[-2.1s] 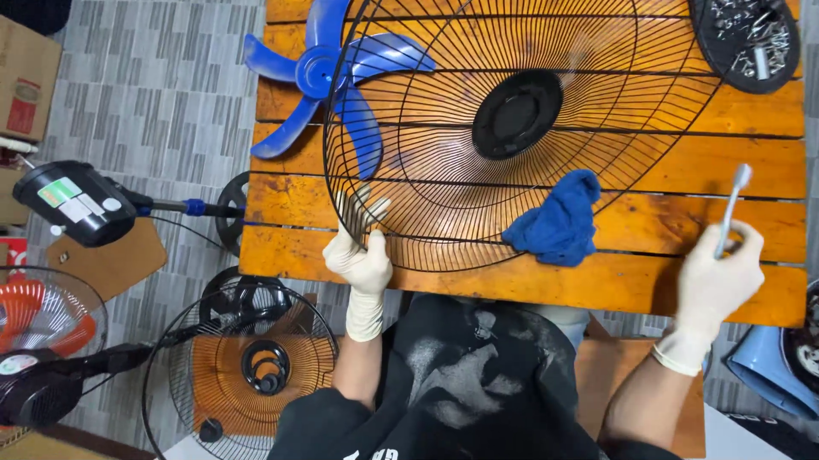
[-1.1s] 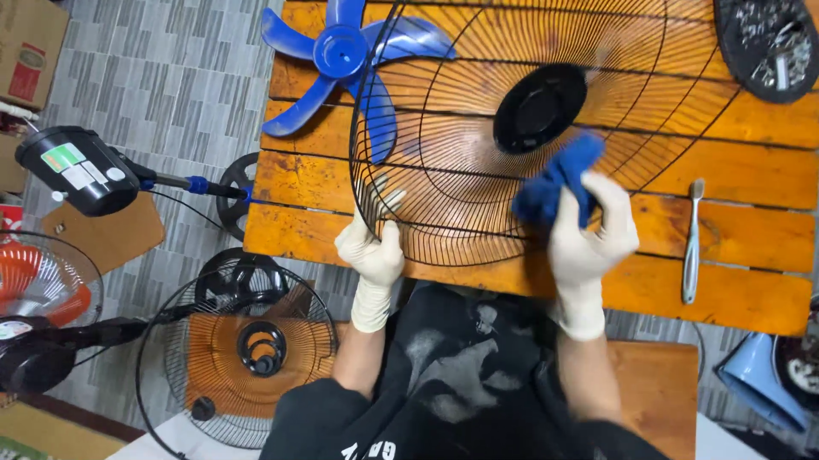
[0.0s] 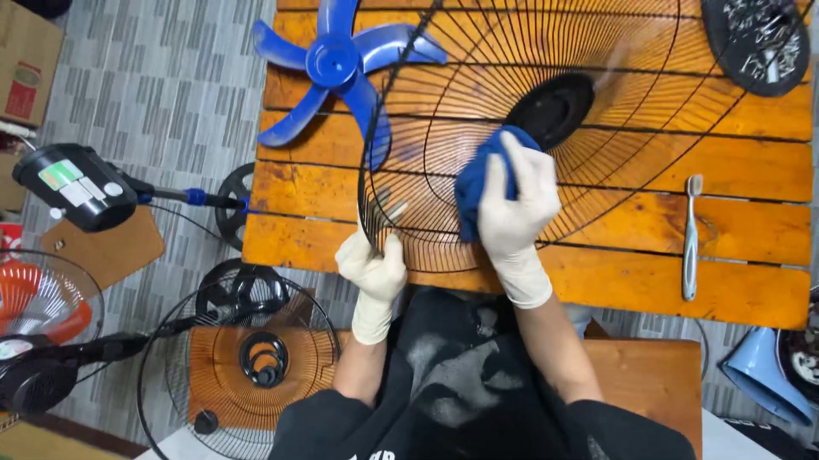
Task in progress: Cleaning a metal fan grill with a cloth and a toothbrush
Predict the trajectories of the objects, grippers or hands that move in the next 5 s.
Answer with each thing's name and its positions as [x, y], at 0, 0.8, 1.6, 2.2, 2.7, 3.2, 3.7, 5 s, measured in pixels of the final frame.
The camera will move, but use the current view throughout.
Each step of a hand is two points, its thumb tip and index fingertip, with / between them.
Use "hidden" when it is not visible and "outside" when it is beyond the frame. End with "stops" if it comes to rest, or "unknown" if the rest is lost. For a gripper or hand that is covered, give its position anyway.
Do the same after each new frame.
black wire fan grill with solid hub: [550, 111] [543, 119] [490, 114] [484, 124] [478, 127] [489, 122] [493, 131] [494, 122]
blue cloth: [489, 176] [457, 193] [716, 267] [738, 290] [685, 244] [629, 231] [630, 230] [589, 179]
left hand: [387, 233]/[381, 217] [388, 230]/[378, 213] [363, 211]/[343, 178] [359, 205]/[328, 170] [361, 205]/[330, 172] [365, 204]/[336, 169] [349, 178]/[317, 180] [328, 161]/[333, 153]
right hand: [496, 153]/[502, 135] [431, 196]/[429, 180] [799, 295]/[795, 246] [813, 325]/[794, 259] [764, 252]/[739, 209] [633, 225]/[690, 188] [623, 228]/[683, 200] [558, 184]/[579, 149]

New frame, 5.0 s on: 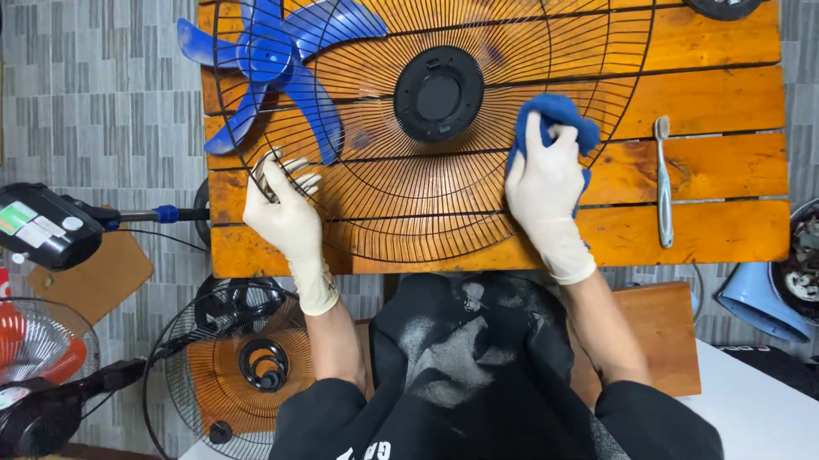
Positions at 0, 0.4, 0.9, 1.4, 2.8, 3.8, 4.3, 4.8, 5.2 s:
black wire fan grill with solid hub: [439, 95] [436, 95] [441, 95] [443, 97] [450, 91] [456, 95] [439, 95] [406, 64] [453, 68]
blue cloth: [553, 138] [551, 135] [533, 167] [544, 114] [437, 165] [449, 145] [425, 230] [614, 212] [361, 97]
left hand: [268, 165]/[273, 155] [262, 168]/[267, 158] [265, 173]/[267, 161] [258, 185]/[262, 174] [277, 199]/[279, 188] [278, 202]/[279, 189] [270, 192]/[277, 185] [260, 188]/[261, 172] [282, 197]/[271, 181]
right hand: [518, 150]/[533, 110] [521, 157]/[541, 108] [492, 171]/[511, 125] [508, 125]/[557, 67] [397, 188]/[388, 167] [423, 158]/[430, 139] [413, 248]/[408, 217] [654, 212]/[638, 160] [323, 127]/[324, 82]

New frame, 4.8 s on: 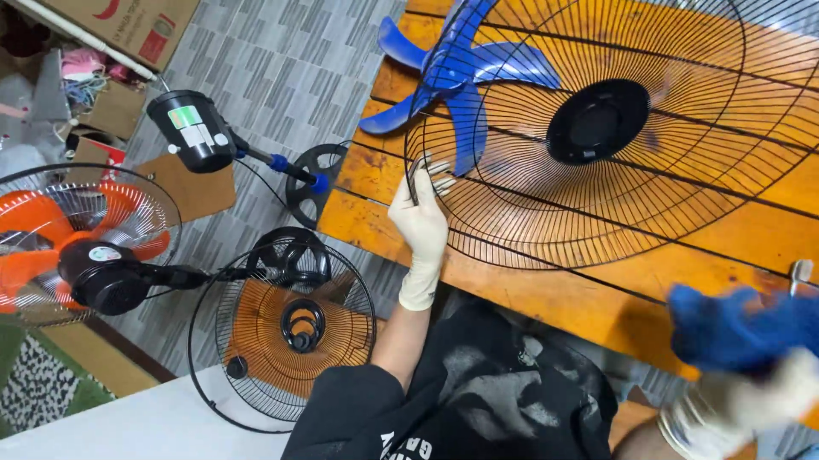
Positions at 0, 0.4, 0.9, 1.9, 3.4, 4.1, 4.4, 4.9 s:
black wire fan grill with solid hub: [598, 121] [652, 139] [639, 137] [638, 157] [625, 139] [630, 155] [632, 160] [624, 164]
blue cloth: [742, 330] [576, 134] [545, 146] [715, 199] [606, 279] [634, 284] [637, 287] [640, 275]
left hand: [420, 173]/[422, 160] [443, 187]/[440, 171] [437, 184]/[442, 179] [431, 183]/[439, 181] [444, 171]/[464, 169] [484, 203]/[488, 187] [492, 203]/[495, 187] [491, 207]/[493, 187]
right hand: [795, 346]/[789, 290] [526, 146]/[553, 111] [496, 162]/[516, 122] [728, 172]/[804, 155] [535, 257]/[549, 233] [545, 282]/[567, 251] [563, 275]/[567, 256] [570, 254]/[565, 231]

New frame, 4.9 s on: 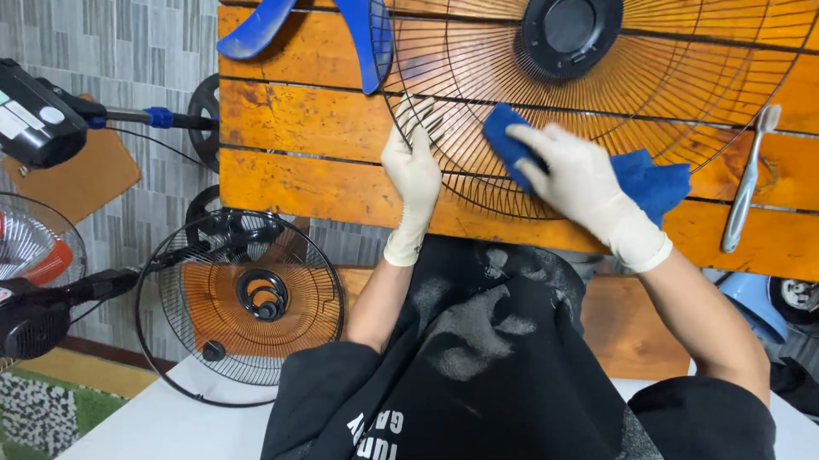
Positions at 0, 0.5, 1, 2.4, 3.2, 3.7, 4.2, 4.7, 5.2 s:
blue cloth: [601, 171] [614, 172] [620, 172] [611, 183] [601, 184] [600, 183] [591, 183] [598, 175] [571, 177]
left hand: [420, 128]/[416, 101] [430, 139]/[418, 110] [427, 148]/[421, 112] [427, 148]/[419, 111] [427, 147]/[421, 112] stops
right hand: [522, 163]/[511, 137] [517, 173]/[512, 165] [518, 146]/[526, 146] [496, 168]/[490, 162] [481, 177]/[473, 172] [492, 179]/[486, 168] [477, 167]/[474, 152] [500, 138]/[496, 134] [512, 144]/[510, 133]

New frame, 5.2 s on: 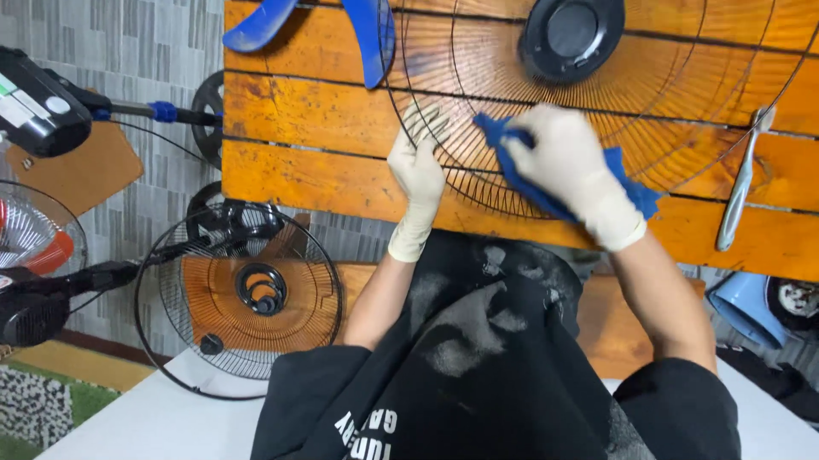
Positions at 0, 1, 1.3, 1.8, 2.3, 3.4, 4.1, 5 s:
blue cloth: [569, 172] [578, 168] [571, 167] [575, 155] [565, 157] [557, 162] [559, 158] [521, 175]
right hand: [512, 138]/[510, 128] [478, 140]/[468, 137] [462, 148]/[450, 145] [482, 118]/[481, 107] [469, 137]/[457, 133] [451, 148]/[447, 145] [464, 138]/[462, 145] [473, 125]/[465, 113]

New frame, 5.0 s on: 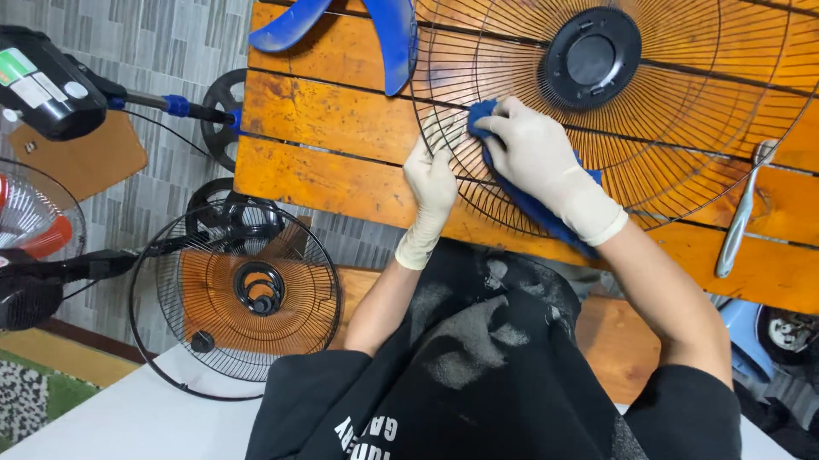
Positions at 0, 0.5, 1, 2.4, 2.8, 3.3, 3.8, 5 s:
blue cloth: [531, 189] [531, 189] [536, 173] [530, 164] [526, 172] [534, 162] [509, 177] [500, 175]
right hand: [487, 139]/[480, 127] [482, 147]/[478, 144] [480, 132]/[475, 130] [457, 156]/[445, 147] [463, 128]/[454, 119] [450, 137]/[439, 125] [473, 101]/[468, 92] [446, 90]/[438, 83]

